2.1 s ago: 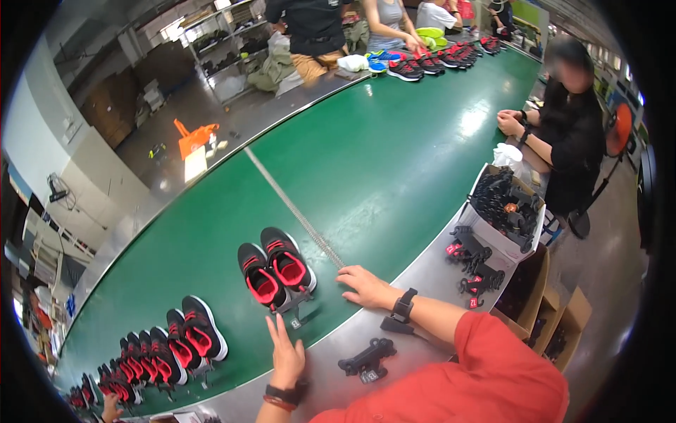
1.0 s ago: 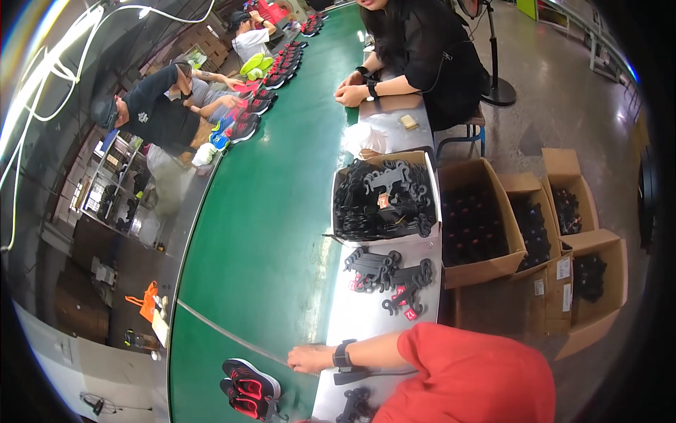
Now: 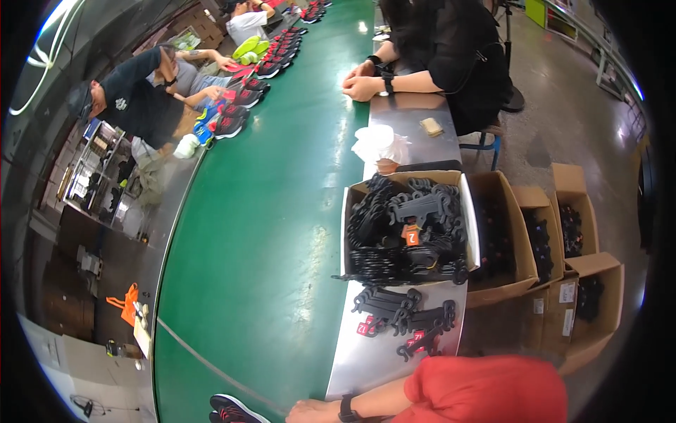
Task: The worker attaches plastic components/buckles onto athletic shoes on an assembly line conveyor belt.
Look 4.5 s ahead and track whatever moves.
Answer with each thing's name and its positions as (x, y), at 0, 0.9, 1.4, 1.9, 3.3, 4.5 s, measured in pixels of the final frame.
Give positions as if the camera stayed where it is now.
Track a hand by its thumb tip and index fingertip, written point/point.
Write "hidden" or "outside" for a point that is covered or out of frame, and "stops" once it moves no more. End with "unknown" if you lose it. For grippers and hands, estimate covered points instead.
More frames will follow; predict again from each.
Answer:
right hand: outside (287, 312)/(248, 297) (378, 153)/(355, 121) (379, 127)/(371, 110) (373, 98)/(364, 73) outside

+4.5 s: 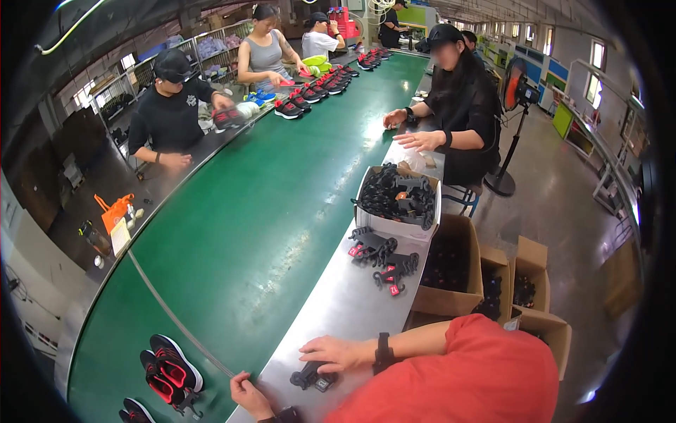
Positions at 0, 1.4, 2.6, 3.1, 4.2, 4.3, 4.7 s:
black and red sneaker: hidden hidden hidden hidden (208, 281) (208, 281) (195, 291)
left hand: (244, 382)/(245, 376) (302, 394)/(298, 376) outside outside (219, 324)/(209, 304) (226, 314)/(215, 294) (232, 316)/(229, 311)
right hand: (319, 371)/(301, 358) (325, 376)/(307, 373) (325, 370)/(310, 367) (324, 372)/(309, 369) (318, 371)/(314, 368) (316, 366)/(314, 363) (266, 299)/(258, 292)

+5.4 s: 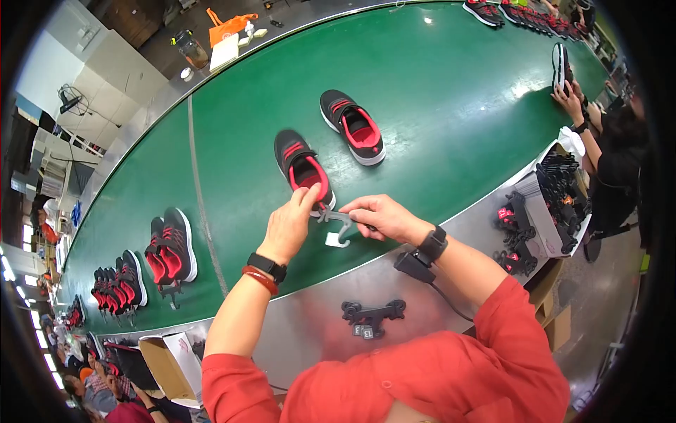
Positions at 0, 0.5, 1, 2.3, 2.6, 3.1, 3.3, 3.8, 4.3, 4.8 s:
black and red sneaker: (302, 169) (295, 178) (288, 177) (220, 236) stops
black and red sneaker: (353, 127) (344, 131) (335, 153) (253, 219) stops
black and red sneaker: hidden hidden hidden (497, 122) (497, 122) (497, 122) (497, 122) (497, 122) (497, 122) (479, 116)
black plastic shoe hanger: (338, 222) (323, 208) (311, 220) (238, 278) stops
right hand: (352, 215)/(341, 215) (375, 161)/(367, 147) (350, 199)/(350, 187) (393, 248)/(392, 245) (386, 250)/(385, 247) (386, 249)/(385, 247) (384, 249)/(384, 247) (383, 249)/(382, 247) (387, 235)/(385, 228) (488, 113)/(505, 93)

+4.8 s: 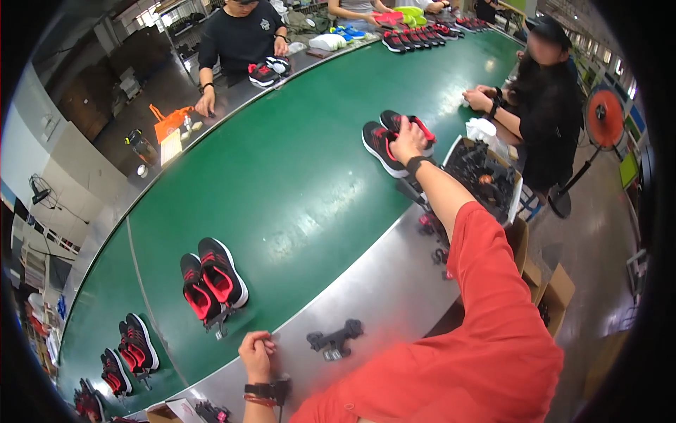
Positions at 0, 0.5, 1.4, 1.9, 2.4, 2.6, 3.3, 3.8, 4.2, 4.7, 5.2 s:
black and red sneaker: (382, 148) (368, 159) (252, 255) (245, 258) (239, 262) (242, 266) (238, 269) (228, 272) (227, 283) stops
black and red sneaker: (408, 131) (392, 152) (268, 240) (268, 240) (268, 240) (268, 240) (266, 237) (251, 254) (249, 274) stops
black plastic shoe hanger: hidden hidden hidden (298, 299) (285, 306) (280, 300) (273, 282) (264, 289) (263, 306) stops
small stack of black plastic hangers: (335, 339) (335, 339) (334, 334) (336, 326) (336, 326) (336, 326) (336, 326) (336, 326) (336, 326) (342, 323) (342, 332)
left hand: (256, 337)/(264, 334) (267, 335)/(275, 334) (265, 285)/(259, 271) (271, 293)/(268, 287) (268, 290)/(265, 283) (268, 290)/(268, 278) (265, 295)/(270, 287) (266, 292)/(268, 280) (271, 325)/(261, 300) (314, 340)/(312, 322) (316, 328)/(318, 316)
right hand: (393, 141)/(403, 118) (384, 157)/(378, 134) (353, 321)/(343, 311) (319, 298)/(315, 294) (300, 300)/(289, 291) (293, 292)/(282, 288) (295, 263)/(289, 253) (285, 264)/(275, 260) (337, 280)/(321, 273) (374, 314)/(352, 304) (356, 329)/(342, 312)

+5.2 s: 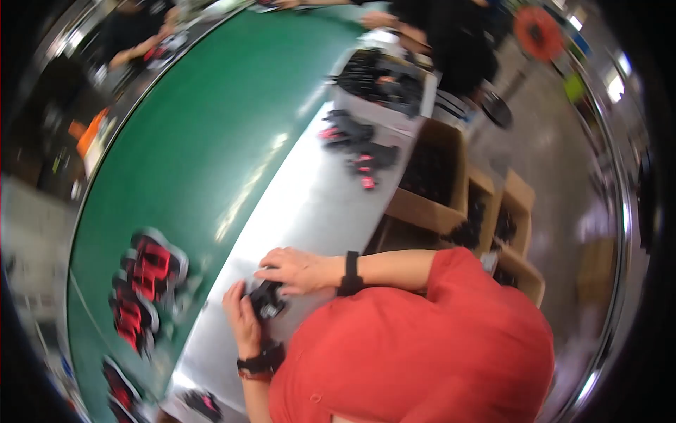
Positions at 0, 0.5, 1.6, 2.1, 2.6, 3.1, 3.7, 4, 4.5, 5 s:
large bunch of black plastic hangers: hidden hidden (478, 289) (478, 289) (478, 289) (478, 289) (482, 280) (479, 273) stops
left hand: (244, 299)/(242, 285) (214, 292)/(208, 277) (295, 198)/(312, 174) (207, 135)/(217, 122) (196, 169)/(180, 159) (123, 177)/(119, 173) (165, 177)/(152, 181) (152, 189)/(140, 193) (143, 181)/(131, 185) (128, 168)/(116, 173)
right hand: (284, 289)/(260, 274) (310, 246)/(316, 236) (365, 222)/(366, 217) (491, 296)/(488, 302) (463, 299)/(468, 308) (459, 292)/(468, 304) (479, 282)/(480, 283) (469, 274)/(482, 279) (461, 279)/(477, 272) (461, 278)/(477, 270)

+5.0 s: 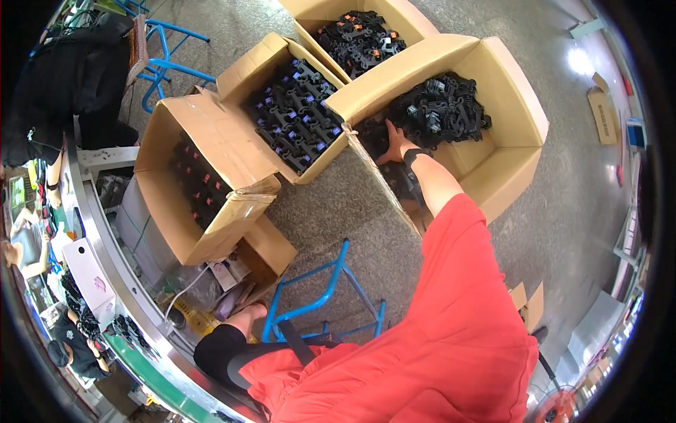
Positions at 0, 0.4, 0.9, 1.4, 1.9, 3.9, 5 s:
large bunch of black plastic hangers: (377, 140) (377, 136) (377, 138) (401, 159) (446, 134) outside (200, 379)
open white cardboard shoebox: hidden hidden hidden hidden hidden outside (186, 372)
left hand: outside outside outside outside outside/(200, 420) outside (201, 414)/(199, 405)
right hand: (377, 163)/(388, 122) (374, 160)/(378, 116) (377, 160)/(381, 126) (404, 176)/(419, 147) (447, 137)/(463, 111) outside (92, 363)/(89, 356)

